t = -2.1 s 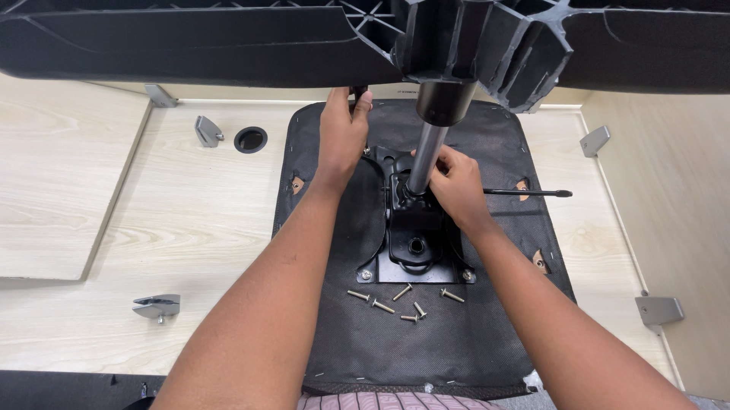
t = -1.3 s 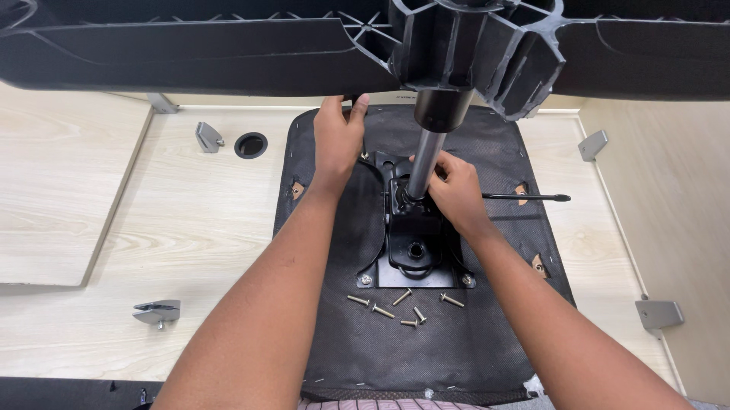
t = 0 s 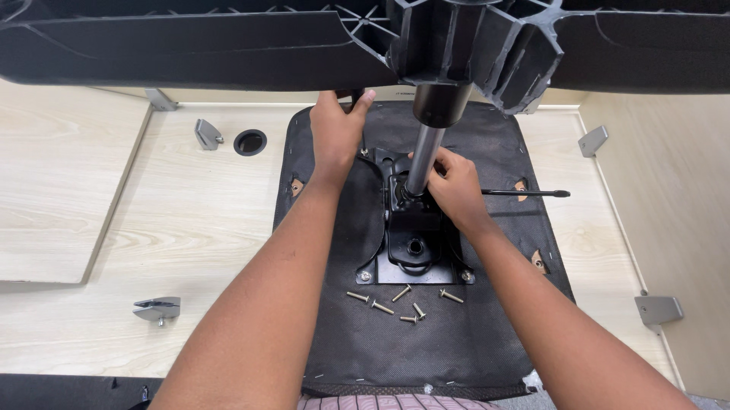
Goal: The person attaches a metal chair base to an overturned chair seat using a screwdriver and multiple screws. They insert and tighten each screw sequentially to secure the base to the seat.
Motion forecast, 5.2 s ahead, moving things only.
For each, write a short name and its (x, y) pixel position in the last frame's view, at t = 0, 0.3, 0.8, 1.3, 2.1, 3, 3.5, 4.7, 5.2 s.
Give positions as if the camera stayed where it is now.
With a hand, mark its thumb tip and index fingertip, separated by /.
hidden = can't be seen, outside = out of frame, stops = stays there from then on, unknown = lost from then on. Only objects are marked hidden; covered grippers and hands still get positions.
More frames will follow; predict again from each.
left hand: (372, 91)/(352, 85) (367, 95)/(350, 93) (362, 95)/(351, 87) (368, 92)/(357, 87) (368, 87)/(343, 81) (364, 92)/(353, 91) (365, 92)/(343, 86) (361, 86)/(351, 84) (358, 87)/(352, 83)

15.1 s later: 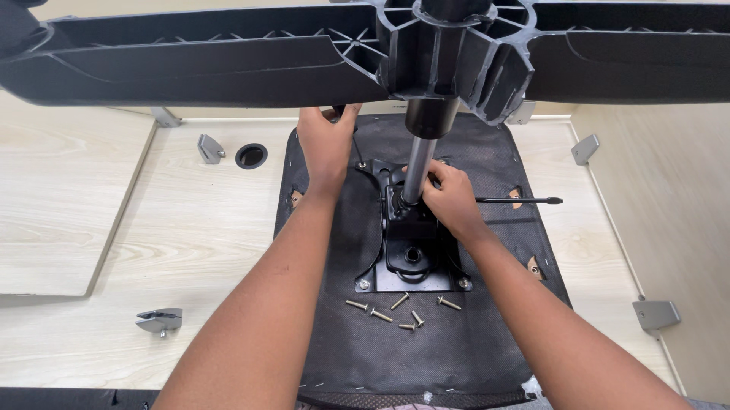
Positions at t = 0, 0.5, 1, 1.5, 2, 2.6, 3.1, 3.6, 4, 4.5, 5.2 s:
black-handled screwdriver: (339, 113) (338, 114) (342, 115) (342, 116) (340, 114) (345, 115) (346, 117) (347, 116) (356, 121) (344, 118) (361, 121)
left hand: (358, 99)/(340, 95) (357, 93)/(346, 96) (351, 98)/(354, 102) (351, 97)/(348, 101) (354, 93)/(340, 94) (362, 100)/(354, 102) (363, 98)/(351, 105) (358, 101)/(354, 102) (358, 100)/(356, 110) (361, 101)/(342, 103) (364, 103)/(358, 107)

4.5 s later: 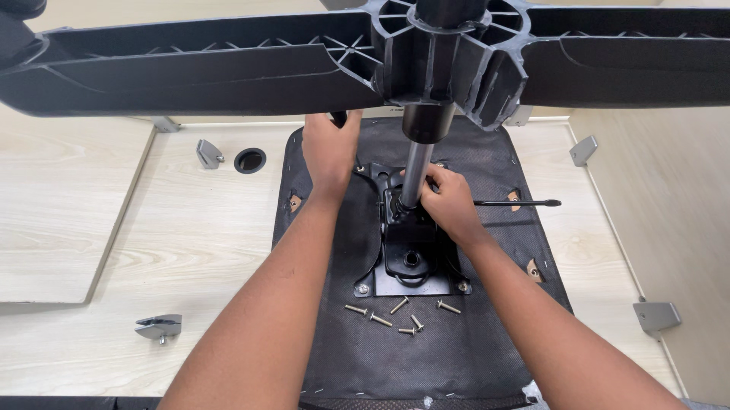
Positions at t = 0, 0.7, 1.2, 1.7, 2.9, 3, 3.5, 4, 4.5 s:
black-handled screwdriver: (340, 120) (357, 122) (343, 116) (339, 118) (354, 118) (355, 120) (338, 117) (347, 117) (334, 118)
left hand: (357, 102)/(337, 104) (360, 104)/(353, 108) (357, 98)/(347, 95) (352, 104)/(352, 115) (360, 101)/(356, 102) (358, 100)/(356, 104) (351, 106)/(346, 116) (358, 103)/(359, 108) (335, 95)/(335, 102)

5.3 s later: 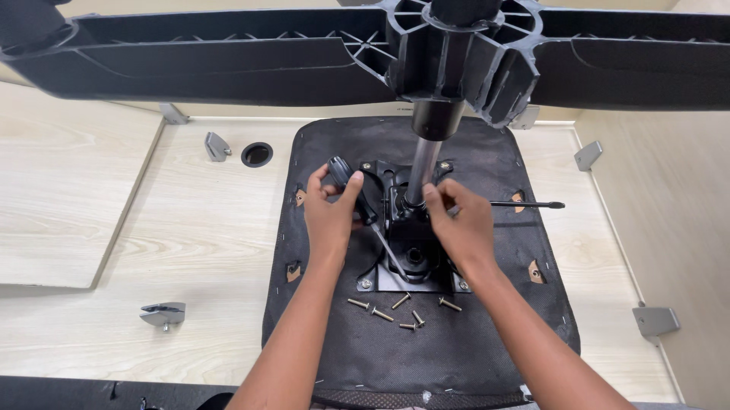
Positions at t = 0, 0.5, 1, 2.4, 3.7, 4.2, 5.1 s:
black-handled screwdriver: (363, 208) (390, 248) (395, 236) (403, 208) (534, 224) (601, 253) (646, 274)
long silver screw: (358, 302) (358, 302) (356, 305) (270, 337) (549, 337) (574, 356) (571, 358)
left hand: (360, 176)/(335, 167) (378, 230)/(371, 232) (362, 320)/(357, 299) (274, 339)/(266, 329) (549, 344)/(553, 330) (574, 364)/(571, 349) (570, 373)/(571, 355)
right hand: (426, 188)/(435, 203) (376, 257)/(381, 233) (381, 226)/(388, 244) (393, 184)/(382, 203) (524, 204)/(519, 214) (587, 229)/(583, 232) (635, 253)/(632, 262)

